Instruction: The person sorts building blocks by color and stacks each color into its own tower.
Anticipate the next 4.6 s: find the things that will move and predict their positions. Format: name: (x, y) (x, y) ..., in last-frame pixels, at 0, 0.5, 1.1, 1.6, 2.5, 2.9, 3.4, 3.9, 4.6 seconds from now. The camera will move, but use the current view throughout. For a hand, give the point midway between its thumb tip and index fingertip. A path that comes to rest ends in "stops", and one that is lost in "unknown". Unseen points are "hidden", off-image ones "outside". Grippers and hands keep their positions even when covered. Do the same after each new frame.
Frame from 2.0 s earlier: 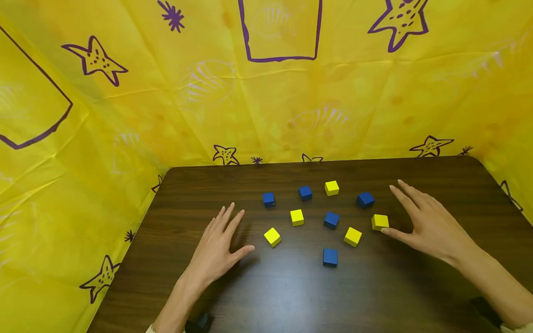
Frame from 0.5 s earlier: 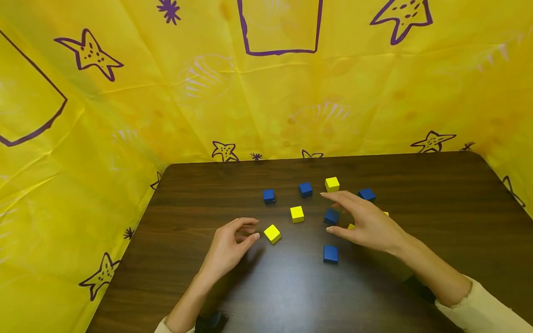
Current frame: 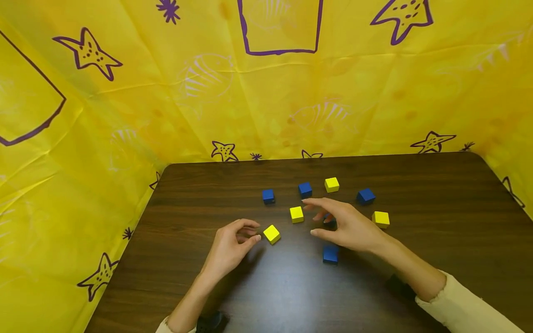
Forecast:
yellow cube: (272, 234) (272, 234) (272, 234) (272, 234) (272, 234) (272, 234) (272, 234) (264, 233) (255, 233)
left hand: (256, 236) (258, 236) (262, 237) (266, 237) (266, 237) (266, 238) (266, 237) (256, 237) (248, 237)
right hand: (305, 220) (289, 223) (281, 224) (279, 229) (276, 236) (273, 236) (272, 238) (263, 237) (255, 236)

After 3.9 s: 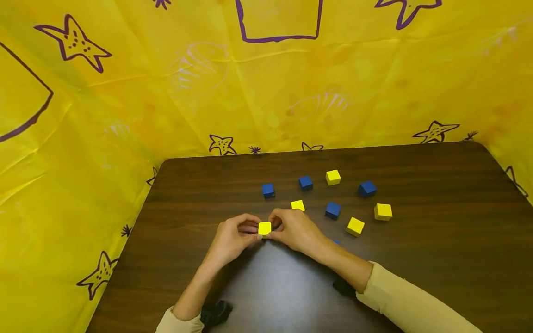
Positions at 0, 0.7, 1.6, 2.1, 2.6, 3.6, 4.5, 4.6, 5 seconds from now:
yellow cube: (265, 229) (256, 230) stops
left hand: (257, 233) (249, 233) stops
right hand: (264, 233) (256, 233) (252, 235) (252, 233) (260, 220) (284, 206) (296, 204) stops

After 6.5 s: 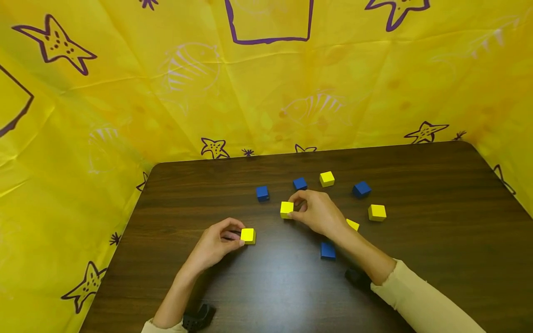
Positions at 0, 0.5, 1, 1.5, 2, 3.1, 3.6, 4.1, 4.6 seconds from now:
yellow cube: (286, 210) (278, 218) (268, 229) (263, 233) (260, 235) stops
right hand: (285, 211) (277, 220) (267, 231) (262, 237) (259, 239) (259, 241) (265, 233) (291, 218) (310, 217)

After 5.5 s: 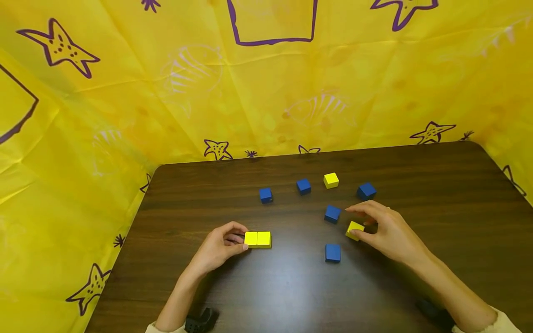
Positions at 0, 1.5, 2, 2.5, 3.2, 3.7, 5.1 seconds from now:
yellow cube: (355, 231) (355, 233) (355, 233) (353, 232) (336, 230) (313, 230) (276, 228)
right hand: (348, 223) (354, 234) (354, 234) (350, 235) (332, 233) (310, 233) (273, 229)

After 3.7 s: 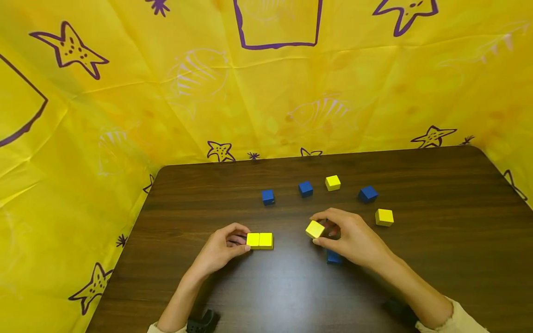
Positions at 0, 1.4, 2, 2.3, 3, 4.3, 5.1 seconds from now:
yellow cube: (315, 229) (279, 228) (268, 229) (264, 230) (255, 234) (251, 236) (250, 236)
right hand: (312, 234) (275, 229) (265, 232) (262, 233) (253, 235) (248, 238) (254, 236)

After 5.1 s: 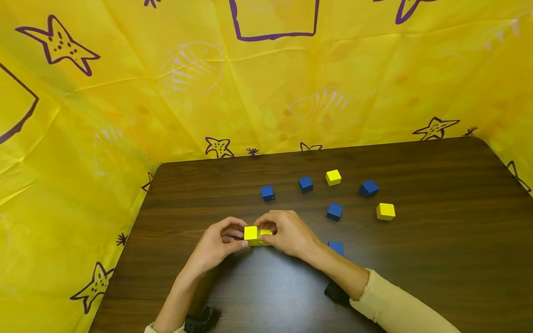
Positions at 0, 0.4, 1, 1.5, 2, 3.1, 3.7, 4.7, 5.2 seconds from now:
right hand: (254, 234) (261, 230) (274, 222) (294, 214) (315, 205) (355, 201) (371, 200) (386, 200) (386, 205)

